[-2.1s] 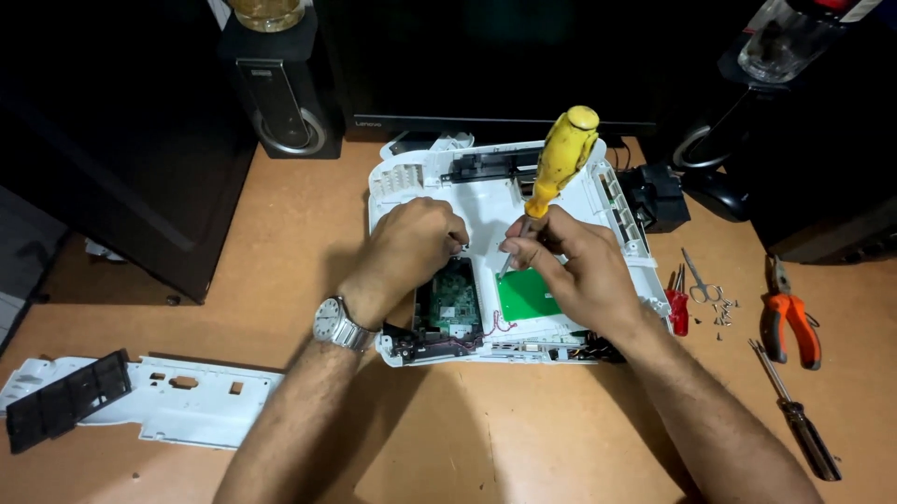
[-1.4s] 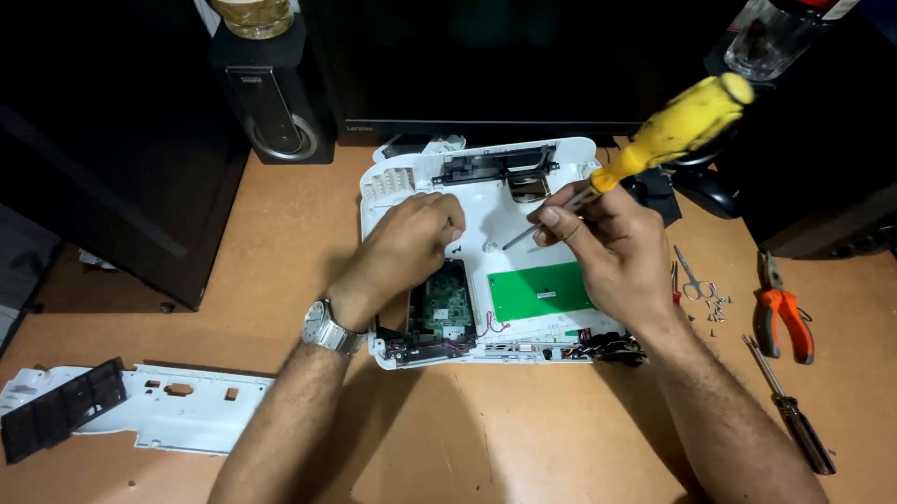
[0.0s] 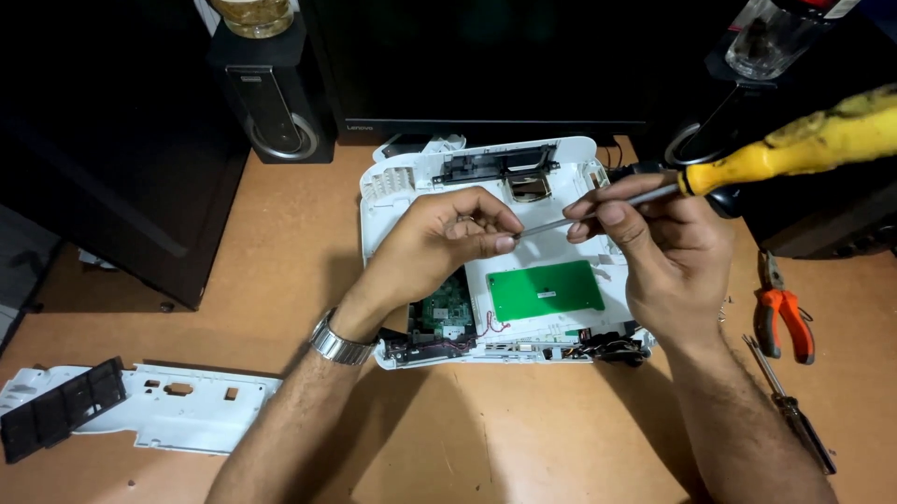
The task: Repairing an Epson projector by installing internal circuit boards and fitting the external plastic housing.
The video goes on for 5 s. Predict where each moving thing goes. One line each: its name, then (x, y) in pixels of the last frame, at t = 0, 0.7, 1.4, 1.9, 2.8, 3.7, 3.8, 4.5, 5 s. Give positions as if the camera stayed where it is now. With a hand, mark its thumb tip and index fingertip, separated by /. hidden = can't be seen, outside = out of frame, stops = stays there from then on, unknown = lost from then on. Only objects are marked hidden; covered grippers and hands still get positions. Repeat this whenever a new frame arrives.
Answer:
yellow-handled screwdriver: (729, 171) (568, 196) (555, 203) (545, 209) (548, 212) (533, 217) (538, 232) (539, 229) (546, 231)
left hand: (516, 241)/(520, 230) (501, 277)/(515, 281) (500, 293)/(504, 295) (502, 296)/(510, 290) (505, 299)/(509, 296) (509, 297)/(501, 305) (510, 302)/(508, 309) (492, 302)/(489, 318) (497, 298)/(473, 313)
right hand: (607, 208)/(597, 195) (519, 259)/(520, 250) (514, 268)/(514, 259) (511, 272)/(519, 268) (505, 281)/(517, 275) (511, 273)/(495, 242) (540, 256)/(523, 202) (535, 259)/(554, 168) (524, 230)/(564, 182)

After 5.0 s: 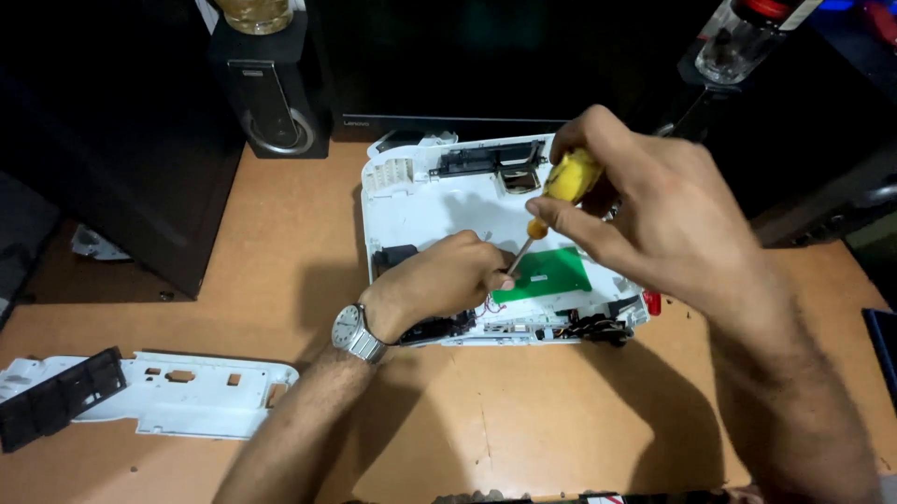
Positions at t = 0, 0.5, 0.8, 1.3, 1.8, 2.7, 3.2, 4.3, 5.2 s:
yellow-handled screwdriver: (552, 204) (540, 219) (544, 216) (543, 216) (543, 213) (593, 188) (672, 172) (781, 154) (797, 138)
left hand: (498, 279)/(477, 293) (429, 231)/(447, 225) (429, 226)/(445, 230) (455, 235)/(461, 237) (451, 231)/(458, 231) (433, 223)/(449, 229) (454, 231)/(458, 241) (543, 209)/(538, 212) (556, 182)/(565, 174)
right hand: (533, 204)/(568, 161) (510, 216)/(623, 174) (527, 197)/(593, 170) (532, 247)/(533, 173) (539, 223)/(542, 176) (574, 193)/(601, 151) (657, 166)/(721, 134) (794, 122)/outside (843, 104)/outside

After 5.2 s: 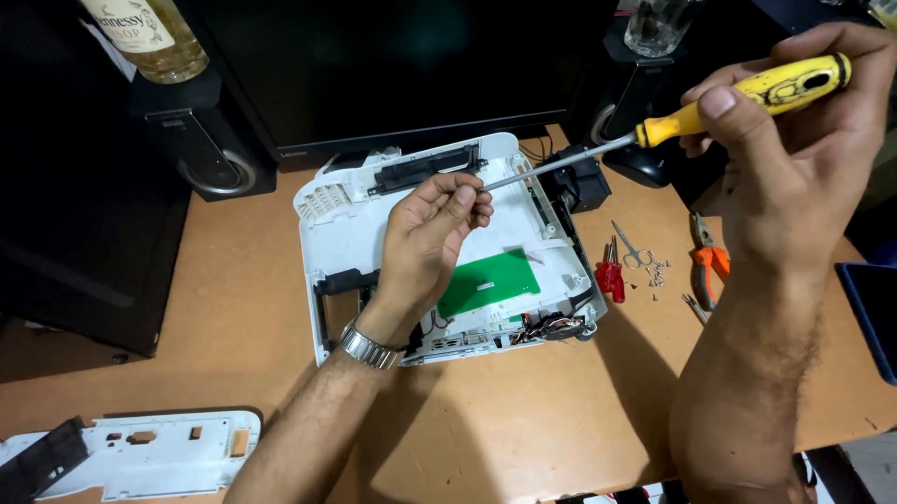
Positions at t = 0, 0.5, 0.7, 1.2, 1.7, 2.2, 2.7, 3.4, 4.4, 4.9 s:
yellow-handled screwdriver: (678, 123) (676, 119) (673, 118) (678, 128) (677, 121) (671, 118) (667, 88) (664, 92) (570, 135) (564, 141)
left hand: (469, 194)/(478, 185) (465, 195)/(472, 183) (464, 194)/(471, 181) (478, 206)/(486, 193) (477, 204)/(483, 188) (475, 200)/(479, 185) (492, 211)/(495, 191) (468, 200)/(494, 172) (500, 278)/(508, 262) (501, 276)/(509, 263)
right hand: (714, 84)/(787, 58) (712, 83)/(781, 55) (711, 83)/(776, 54) (711, 120)/(788, 60) (708, 96)/(777, 48) (686, 84)/(774, 42) (580, 126)/(586, 122) (581, 130)/(602, 133) (531, 182)/(545, 181) (526, 188)/(540, 186)

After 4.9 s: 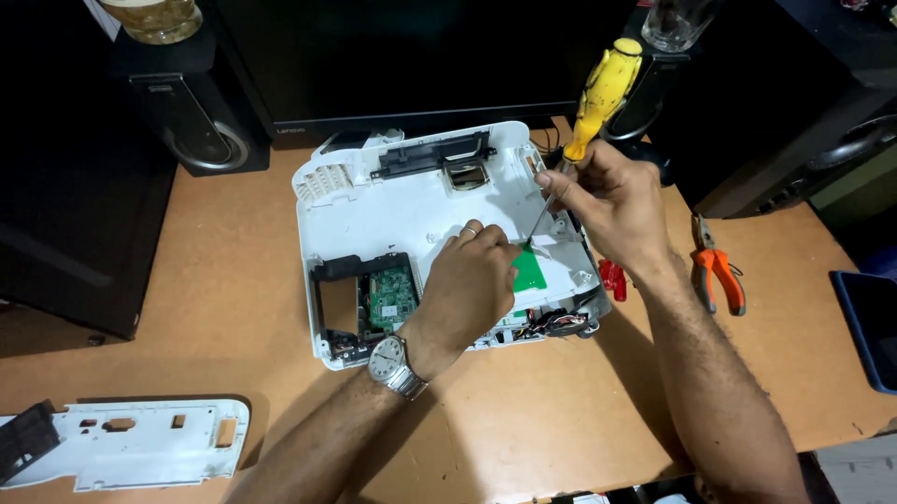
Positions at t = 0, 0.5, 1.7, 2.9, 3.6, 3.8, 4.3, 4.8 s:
yellow-handled screwdriver: (586, 133) (581, 152) (580, 141) (576, 144) (565, 137) (568, 141) (697, 90) (682, 91)
left hand: (509, 271)/(516, 258) (506, 272)/(514, 259) (514, 295)/(516, 254) (523, 301)/(517, 256) (527, 301)/(516, 258) (526, 300)/(515, 259) (396, 226)/(409, 233) (393, 239)/(376, 225)
right hand: (543, 180)/(557, 179) (541, 204)/(546, 192) (544, 204)/(535, 198) (539, 213)/(545, 205) (523, 214)/(526, 209) (531, 214)/(533, 211) (590, 161)/(589, 157) (582, 164)/(582, 165)

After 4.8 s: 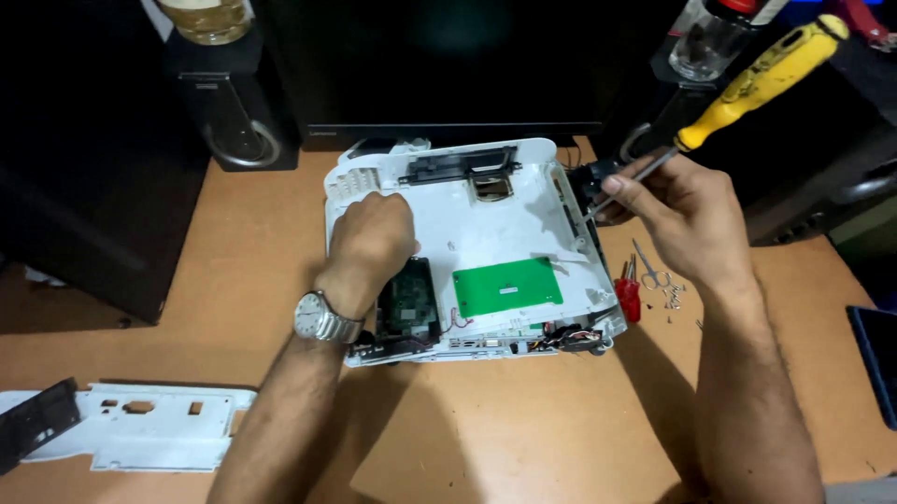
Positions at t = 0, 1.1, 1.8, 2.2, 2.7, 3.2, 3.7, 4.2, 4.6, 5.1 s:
yellow-handled screwdriver: (712, 120) (697, 153) (750, 196) (749, 190) (742, 190) (764, 160) (685, 211) (665, 215) (650, 227) (611, 224)
left hand: (414, 246)/(398, 231) (447, 216)/(455, 211) (514, 197)/(531, 214) (516, 195)/(533, 215) (518, 204)/(531, 217) (555, 226)/(569, 233) (522, 294)/(536, 273) (519, 295)/(532, 279) (519, 295)/(534, 276) (517, 295)/(526, 272)
right hand: (608, 184)/(609, 185) (576, 203)/(571, 199) (646, 187)/(601, 200) (637, 186)/(598, 201) (614, 191)/(588, 200) (631, 192)/(606, 210) (604, 244)/(589, 261) (587, 249)/(576, 258) (572, 258)/(577, 277) (557, 274)/(578, 281)

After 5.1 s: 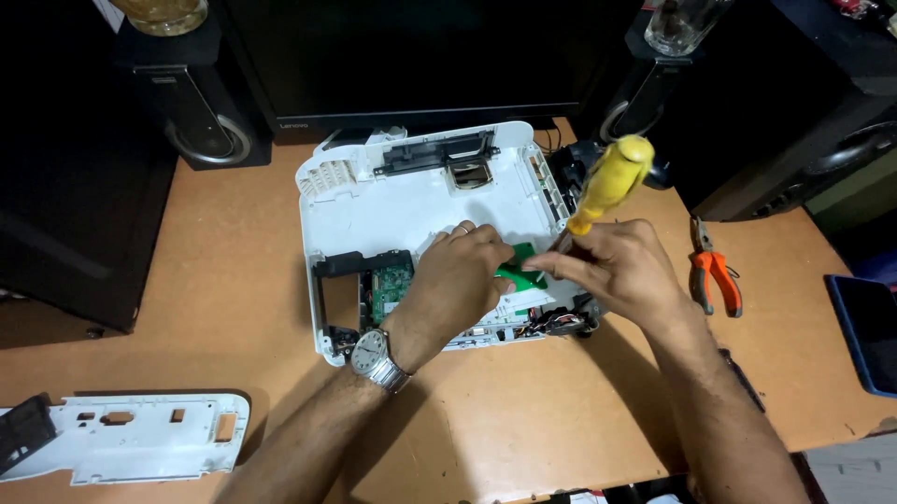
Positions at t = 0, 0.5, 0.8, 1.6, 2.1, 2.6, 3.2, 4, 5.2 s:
yellow-handled screwdriver: (591, 207) (573, 190) (596, 200) (617, 206) (602, 208) (680, 246) (648, 296) (640, 293) (630, 259)
left hand: (501, 283)/(509, 259) (505, 282)/(514, 260) (504, 283)/(513, 260) (506, 285)/(515, 262) (504, 283)/(511, 268) (480, 214)/(478, 210) (477, 206)/(472, 204) (442, 206)/(435, 203) (326, 181)/(328, 173)
right hand: (540, 260)/(561, 266) (542, 250)/(543, 246) (548, 260)/(543, 244) (547, 265)/(542, 266) (541, 267)/(542, 265) (673, 302)/(657, 313) (653, 341)/(654, 347) (646, 343)/(645, 341) (575, 284)/(591, 260)

